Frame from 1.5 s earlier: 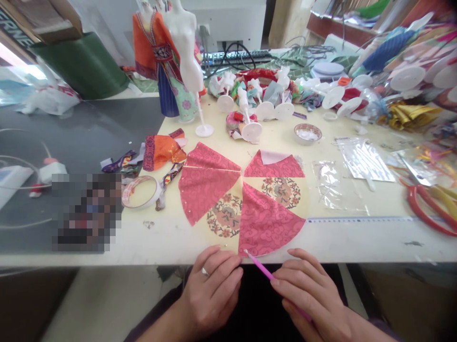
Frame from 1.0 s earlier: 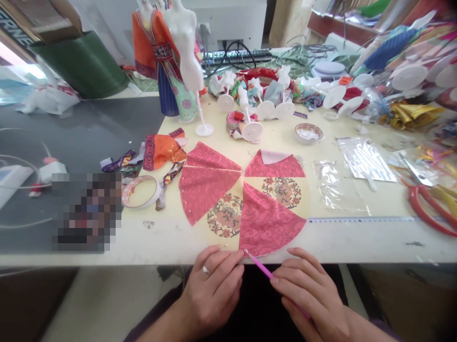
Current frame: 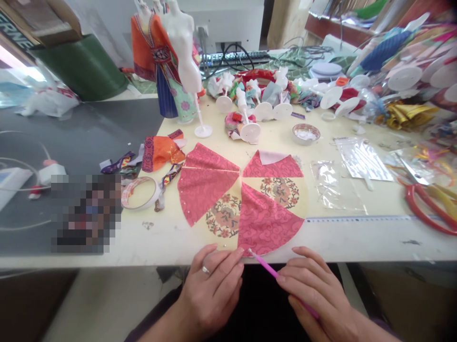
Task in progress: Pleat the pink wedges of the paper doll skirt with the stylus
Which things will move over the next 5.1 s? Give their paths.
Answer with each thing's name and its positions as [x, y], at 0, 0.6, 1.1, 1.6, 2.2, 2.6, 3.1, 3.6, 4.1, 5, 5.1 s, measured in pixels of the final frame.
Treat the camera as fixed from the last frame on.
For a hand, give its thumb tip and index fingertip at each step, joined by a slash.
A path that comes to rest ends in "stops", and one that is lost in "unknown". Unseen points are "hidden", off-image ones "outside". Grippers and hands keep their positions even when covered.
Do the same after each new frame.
pink stylus pen: [281, 280] [284, 278] [310, 258] [288, 221] [282, 223] [286, 216] [287, 184] [346, 134] [323, 138] [310, 146] [317, 139]
pink and yellow circular doll skirt: [241, 198] [241, 198] [241, 198] [242, 195] [243, 184] [240, 185] stops
left hand: [237, 276]/[246, 267] [240, 277]/[249, 266] [198, 247]/[207, 233] [205, 186]/[201, 191] [212, 177]/[213, 168] [225, 247]/[226, 232] [233, 267]/[236, 242] [234, 260]/[236, 239] [306, 215]/[305, 207] [306, 193]/[310, 181] [309, 186]/[311, 175]
right hand: [295, 291]/[278, 284] [299, 290]/[281, 282] [317, 275]/[300, 269] [298, 242]/[282, 230] [293, 247]/[275, 235] [294, 235]/[279, 223] [295, 202]/[282, 192] [340, 153]/[335, 142] [314, 152]/[315, 141] [305, 155]/[305, 144] [312, 152]/[311, 148]

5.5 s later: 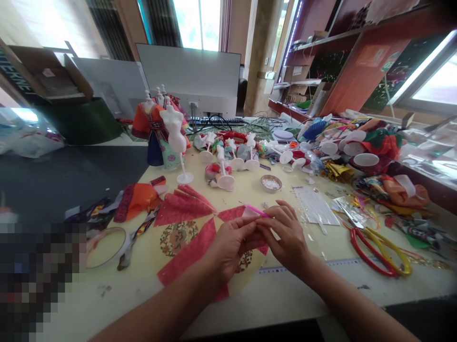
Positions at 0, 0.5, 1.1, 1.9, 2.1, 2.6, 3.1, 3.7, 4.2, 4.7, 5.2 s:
pink stylus pen: [260, 215] [239, 257] [217, 274] [213, 284] [217, 277] [220, 274] [220, 273] [216, 280] [211, 285] [215, 276] [222, 272]
left hand: [261, 221]/[266, 219] [219, 275]/[224, 266] [211, 291]/[216, 285] [212, 299]/[216, 309] [210, 299]/[214, 309] [213, 296]/[220, 298] [212, 293]/[216, 302] [214, 294]/[215, 307] [215, 296]/[211, 317] [216, 299]/[214, 313] [209, 293]/[213, 308]
right hand: [262, 225]/[255, 225] [242, 279]/[229, 274] [222, 296]/[212, 299] [219, 300]/[207, 307] [220, 294]/[211, 305] [221, 295]/[210, 298] [223, 296]/[211, 292] [222, 300]/[207, 299] [227, 302]/[210, 306] [223, 297]/[216, 305] [225, 293]/[217, 299]

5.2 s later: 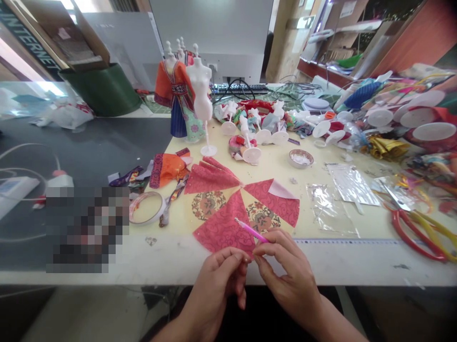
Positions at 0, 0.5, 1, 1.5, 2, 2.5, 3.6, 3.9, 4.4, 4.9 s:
pink stylus pen: [257, 236] [251, 237] [245, 245] [266, 237] [279, 266] [284, 259] [287, 271] [266, 266] [233, 264] [229, 264]
left hand: [245, 252]/[249, 264] [250, 253]/[251, 262] [247, 252]/[249, 258] [244, 250]/[246, 255] [241, 250]/[242, 254] [242, 249]/[243, 253] [239, 252]/[241, 257] [204, 245]/[203, 249] [195, 251]/[200, 245] [196, 251]/[202, 246]
right hand: [261, 253]/[254, 258] [259, 254]/[250, 256] [259, 260]/[246, 259] [264, 265]/[254, 244] [286, 277]/[274, 263] [294, 259]/[287, 254] [295, 273]/[288, 268] [269, 272]/[265, 265] [236, 267]/[226, 265] [231, 268]/[222, 265]

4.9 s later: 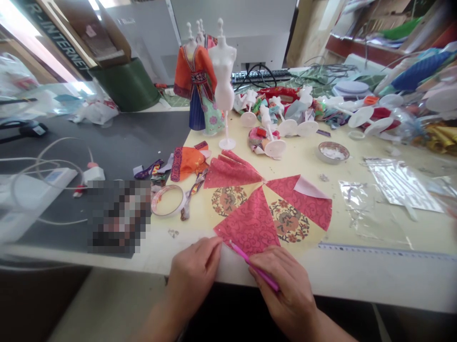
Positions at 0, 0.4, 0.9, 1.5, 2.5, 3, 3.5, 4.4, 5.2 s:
pink stylus pen: [255, 266] [254, 265] [255, 264] [254, 260] [260, 251] [261, 251] [262, 250] [259, 251] [265, 248]
left hand: [218, 248]/[223, 243] [222, 247]/[228, 242] [224, 241]/[231, 240] [222, 243]/[229, 242] [225, 253]/[233, 242] [224, 256]/[233, 243] [224, 255]/[234, 243] [222, 257]/[232, 244] [226, 252]/[232, 245]
right hand: [257, 270]/[248, 266] [256, 267]/[246, 265] [256, 267]/[247, 265] [257, 262]/[249, 261] [260, 252]/[257, 249] unknown

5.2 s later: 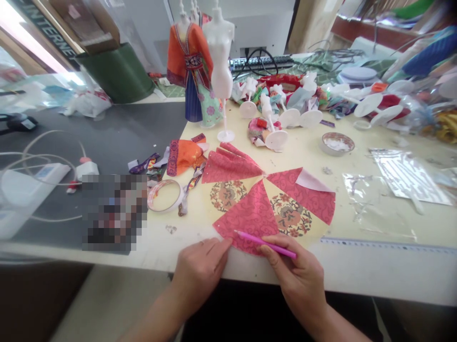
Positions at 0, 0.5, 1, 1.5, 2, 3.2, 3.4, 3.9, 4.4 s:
pink stylus pen: [266, 244] [259, 246] [240, 245] [277, 268] [287, 298] [285, 299] [284, 299] [286, 302] [285, 288]
left hand: [225, 248]/[232, 241] [223, 248]/[228, 240] [222, 250]/[227, 243] [226, 248]/[231, 245] [238, 247]/[242, 248] [241, 251]/[246, 249] [241, 250]/[247, 247] [240, 250]/[245, 244] [230, 260]/[238, 250]
right hand: [266, 246]/[264, 242] [262, 263]/[244, 250] [249, 270]/[229, 252] [277, 282]/[259, 269] [295, 307]/[277, 300] [293, 304]/[276, 302] [294, 304]/[276, 301] [294, 309]/[278, 306] [292, 293]/[279, 289]

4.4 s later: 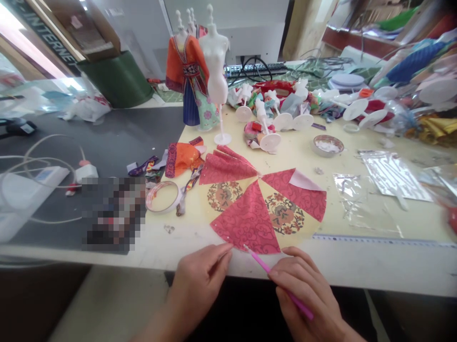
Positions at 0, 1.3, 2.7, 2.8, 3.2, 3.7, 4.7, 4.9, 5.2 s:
pink stylus pen: [277, 279] [272, 272] [283, 273] [284, 273] [293, 267] [291, 242] [296, 273] [275, 262] [269, 260]
left hand: [226, 257]/[234, 248] [232, 260]/[238, 248] [236, 263]/[239, 243] [237, 264]/[241, 243] [233, 262]/[239, 240] [218, 240]/[217, 227] [243, 263]/[245, 230] [253, 268]/[247, 231] [263, 273]/[254, 233]
right hand: [284, 284]/[271, 280] [276, 274]/[265, 273] [286, 275]/[277, 273] [288, 276]/[277, 272] [298, 274]/[288, 264] [298, 261]/[284, 243] [299, 295]/[284, 290] [281, 282]/[267, 279] [274, 279]/[262, 278]

